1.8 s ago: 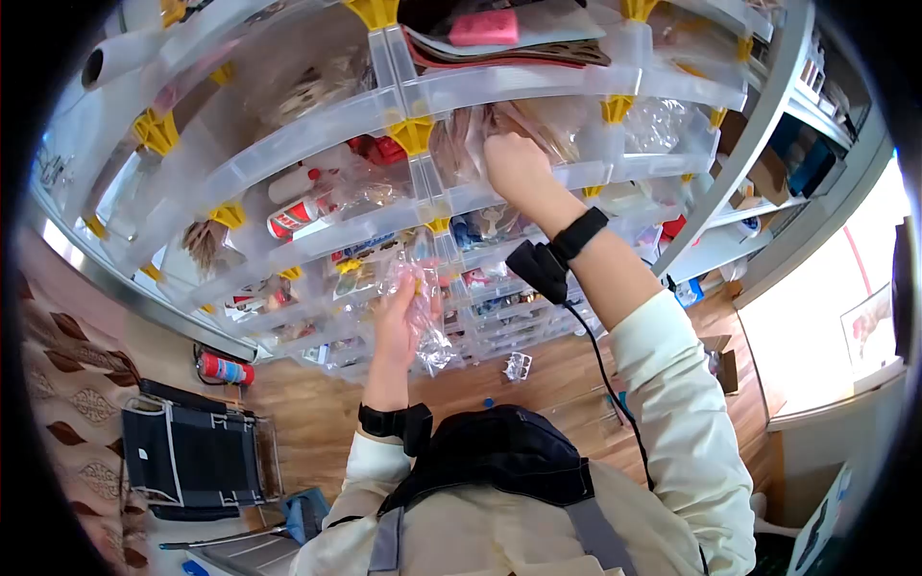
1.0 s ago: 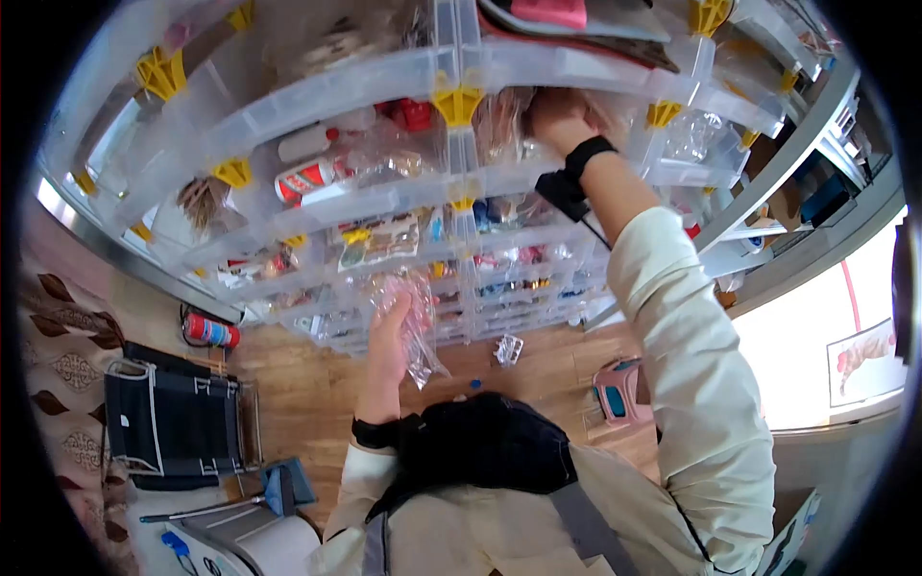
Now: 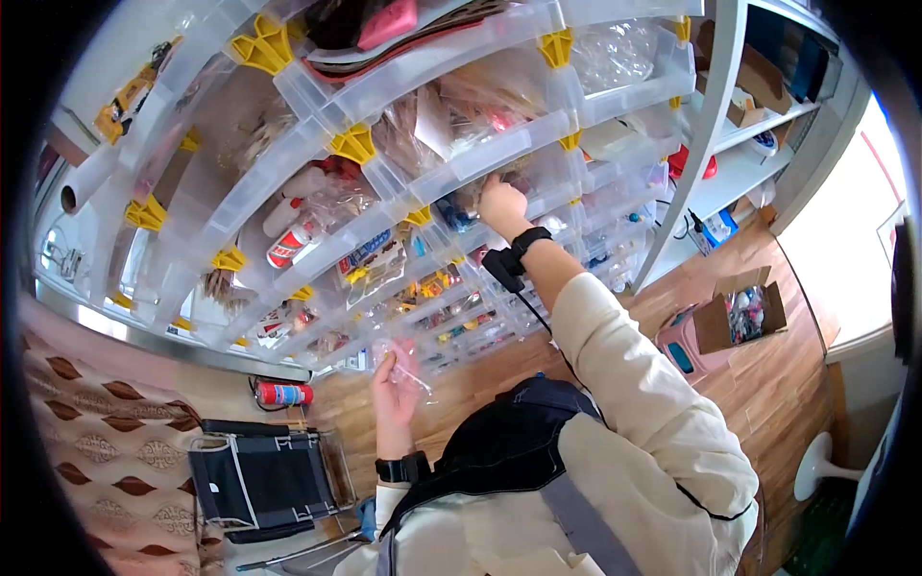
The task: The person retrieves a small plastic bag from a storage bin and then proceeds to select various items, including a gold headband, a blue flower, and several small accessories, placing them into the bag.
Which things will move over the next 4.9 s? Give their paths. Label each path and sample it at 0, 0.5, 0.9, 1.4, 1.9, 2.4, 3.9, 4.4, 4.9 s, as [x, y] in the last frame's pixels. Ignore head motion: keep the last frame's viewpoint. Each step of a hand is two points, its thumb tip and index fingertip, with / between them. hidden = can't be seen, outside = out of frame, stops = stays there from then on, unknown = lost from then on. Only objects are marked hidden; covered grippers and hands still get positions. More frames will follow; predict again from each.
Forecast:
small crumpled clear plastic bag: [401, 369] [415, 369] [431, 357] [417, 382] [426, 377] [428, 381] [405, 419] [414, 391] [423, 380]
small clear packet with white decoration: hidden [516, 190] [528, 193] [432, 134] [428, 140] [424, 163] [441, 150] hidden hidden
left hand: [390, 350]/[397, 336] [403, 353]/[406, 343] [419, 338]/[424, 326] [401, 368]/[405, 356] [408, 361]/[414, 353] [410, 365]/[416, 358] [385, 412]/[387, 402] [389, 383]/[395, 375] [398, 370]/[405, 362]
right hand: [481, 195]/[495, 181] [535, 190]/[538, 173] [548, 178]/[543, 177] [480, 125]/[463, 126] [444, 127]/[422, 96] [442, 151]/[435, 147] [474, 185]/[481, 169] [463, 140]/[447, 121] [355, 27]/[341, 11]

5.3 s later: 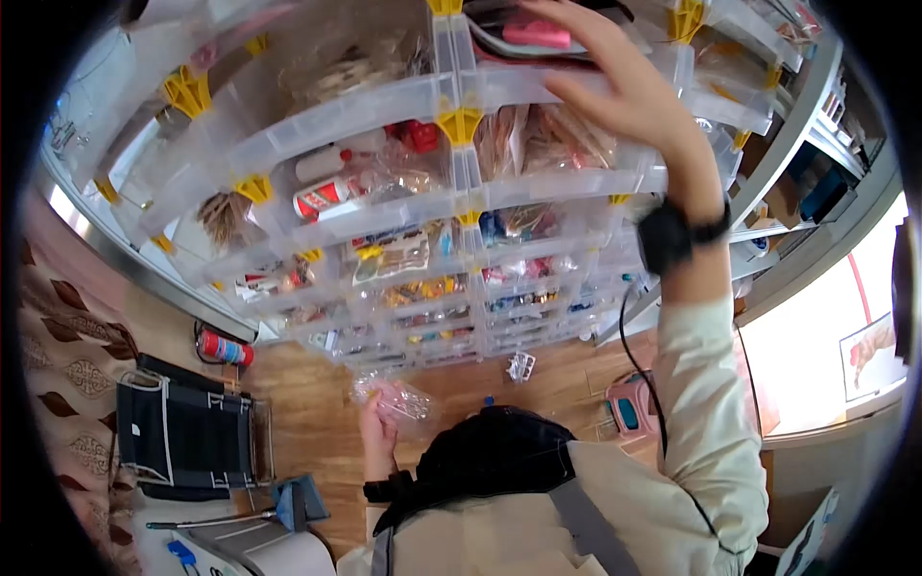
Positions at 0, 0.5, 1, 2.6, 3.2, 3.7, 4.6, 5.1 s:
small crumpled clear plastic bag: [395, 400] [410, 380] [365, 436] hidden hidden hidden hidden hidden
large clear bag of gold decorations: hidden hidden hidden [592, 236] [670, 209] [595, 174] [585, 156] [653, 212]
left hand: [378, 390]/[382, 383] [391, 364]/[398, 353] [349, 430]/[352, 418] [554, 206]/[571, 194] [581, 163]/[594, 136] [563, 148]/[569, 132] [566, 174]/[550, 161] [571, 161]/[573, 145]
right hand: [555, 71]/[538, 14] [529, 184]/[528, 180] [510, 168]/[511, 166] [624, 264]/[617, 249] [703, 250]/[698, 228] [626, 210]/[625, 194] [592, 202]/[627, 146] [652, 278]/[652, 238]

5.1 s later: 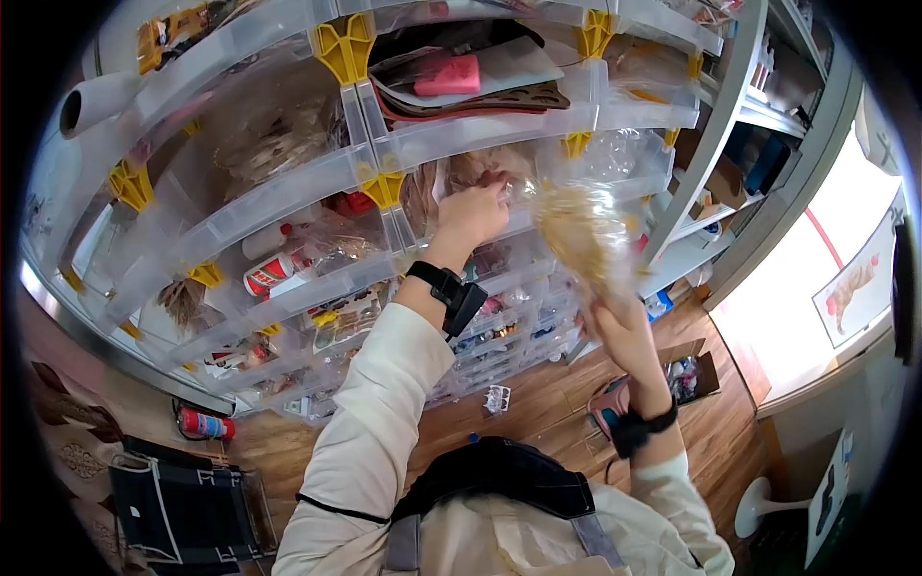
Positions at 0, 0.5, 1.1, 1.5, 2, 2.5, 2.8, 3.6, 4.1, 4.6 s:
small crumpled clear plastic bag: hidden hidden hidden [501, 187] [428, 262] [396, 392] [436, 394] [516, 488] [521, 495] [530, 492]
large clear bag of gold decorations: [585, 238] [517, 189] [500, 168] [496, 155] [499, 164] stops
left hand: [499, 201]/[500, 183] [500, 224]/[490, 212] [501, 199]/[493, 182] [496, 191]/[496, 170] [431, 261]/[438, 238] [391, 373]/[402, 353] [434, 385]/[441, 367] [510, 486]/[520, 478] [514, 491]/[523, 484] [518, 488]/[524, 481]
right hand: [594, 301]/[588, 262] [538, 216]/[504, 207] [501, 141]/[495, 142] [507, 162]/[526, 145] [509, 177]/[505, 151] [573, 263]/[572, 251] [542, 265]/[535, 254] [517, 251]/[508, 242] [514, 246]/[509, 241] [500, 258]/[500, 253]

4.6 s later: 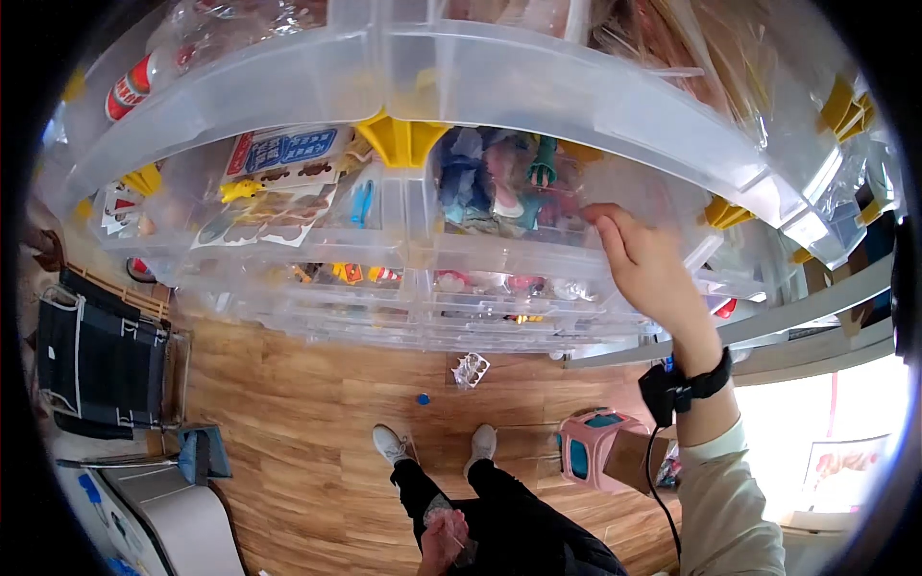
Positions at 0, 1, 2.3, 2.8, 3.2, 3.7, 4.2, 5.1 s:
small crumpled clear plastic bag: [449, 527] [448, 527] [437, 511] [486, 533] outside outside [339, 571] outside
pink and white item in clear wrapper: hidden hidden [600, 210] [609, 446] outside outside [385, 538] [410, 565]
dark blue flower decoration: [465, 170] [562, 209] hidden hidden hidden hidden hidden hidden
left hand: [439, 515]/[450, 511] [438, 513]/[449, 512] [426, 504]/[440, 497] [506, 535]/[518, 458] [632, 575]/[676, 539] outside [354, 559]/[342, 542] outside
right hand: [606, 221]/[605, 212] [598, 221]/[605, 197] [665, 251]/[657, 200] [696, 453]/[707, 391] [768, 529]/[780, 539] unknown

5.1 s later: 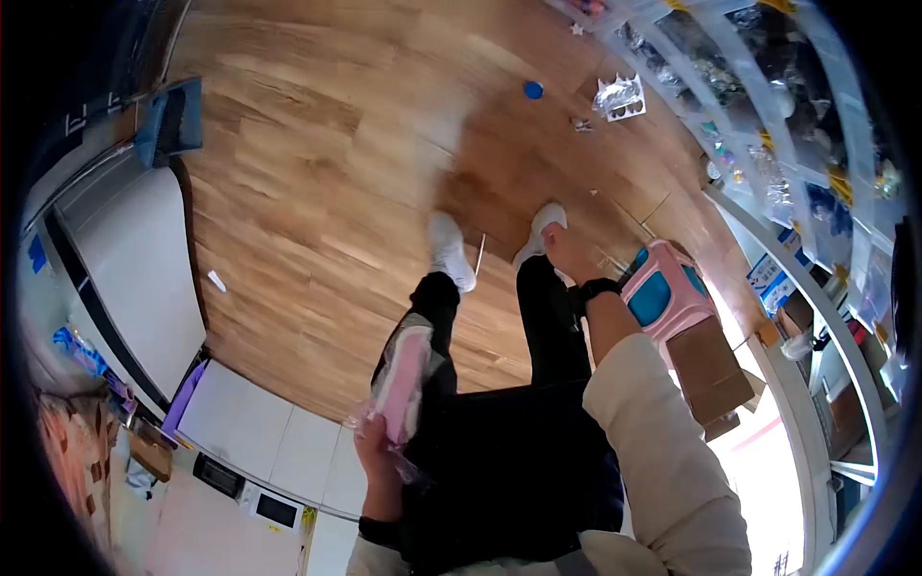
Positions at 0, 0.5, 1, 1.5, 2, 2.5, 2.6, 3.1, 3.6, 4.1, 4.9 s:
small crumpled clear plastic bag: [375, 429] [333, 402] [332, 388] [357, 382] [328, 500] outside hidden hidden hidden hidden hidden
pink and white item in clear wrapper: [405, 377] [349, 383] [350, 367] [384, 347] [414, 466] outside hidden hidden hidden hidden hidden
small grey and gold figurine: [582, 125] [582, 125] [582, 125] [651, 163] [776, 268] hidden hidden hidden hidden hidden hidden
left hand: [376, 412]/[376, 397] [318, 407]/[338, 400] [322, 394]/[339, 384] [349, 377]/[365, 372] [345, 500]/[335, 465] outside unknown
right hand: [549, 234]/[547, 232] [468, 241]/[476, 241] [550, 128]/[560, 116] [546, 204]/[560, 187] [679, 325]/[692, 304] unknown

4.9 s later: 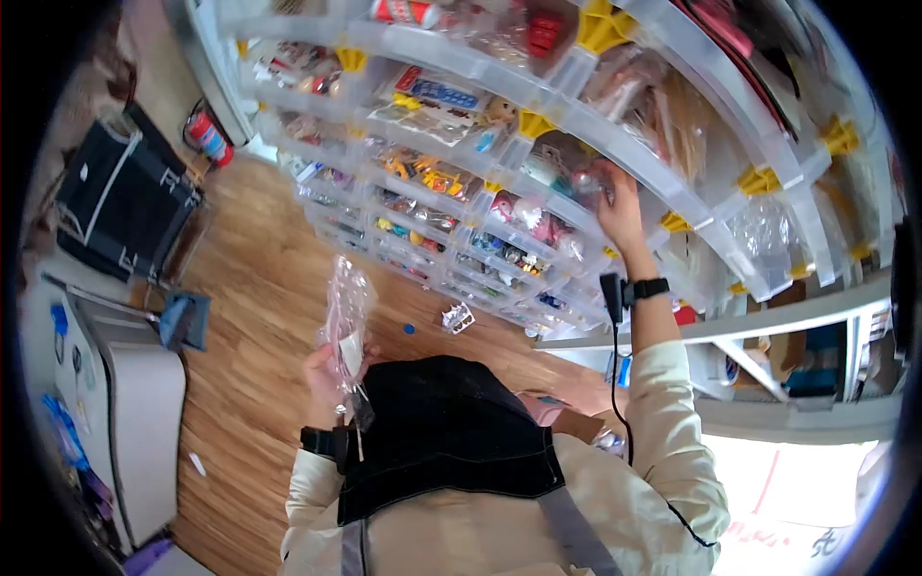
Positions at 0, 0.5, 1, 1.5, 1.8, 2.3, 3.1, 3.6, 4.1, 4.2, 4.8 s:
small crumpled clear plastic bag: [351, 393] [448, 374] [417, 379] [431, 375] [421, 369] [405, 378] [404, 385] [401, 389] [382, 412] [381, 420] [380, 432]
pink and white item in clear wrapper: [347, 317] [484, 308] [394, 282] [387, 253] [391, 255] [356, 299] [414, 305] [408, 291] [320, 290] [300, 293] [282, 316]
clear bag with blue and red toy: [591, 184] [547, 277] [454, 263] [463, 246] [446, 233] [437, 267] [451, 274] [445, 273] [424, 310] [413, 313] [406, 329]
small grey and gold figurine: hidden hidden hidden [487, 333] [525, 314] [600, 275] [577, 293] [569, 300] [620, 370] [626, 373] [610, 351]
left hand: [327, 339]/[352, 317] [450, 303]/[482, 303] [369, 303]/[421, 288] [417, 291]/[441, 287] [433, 309]/[431, 273] [377, 297]/[404, 279] [381, 319]/[429, 292] [381, 315]/[419, 292] [342, 326]/[360, 307] [337, 331]/[351, 317] [344, 345]/[347, 344]
right hand: [602, 184]/[602, 162] [538, 338]/[532, 332] [557, 324]/[559, 316] [518, 349]/[515, 334] [453, 320]/[452, 292] [571, 274]/[588, 244] [520, 282]/[501, 266] [524, 278]/[523, 272] [584, 339]/[608, 324] [589, 341]/[605, 334] [584, 327]/[601, 309]

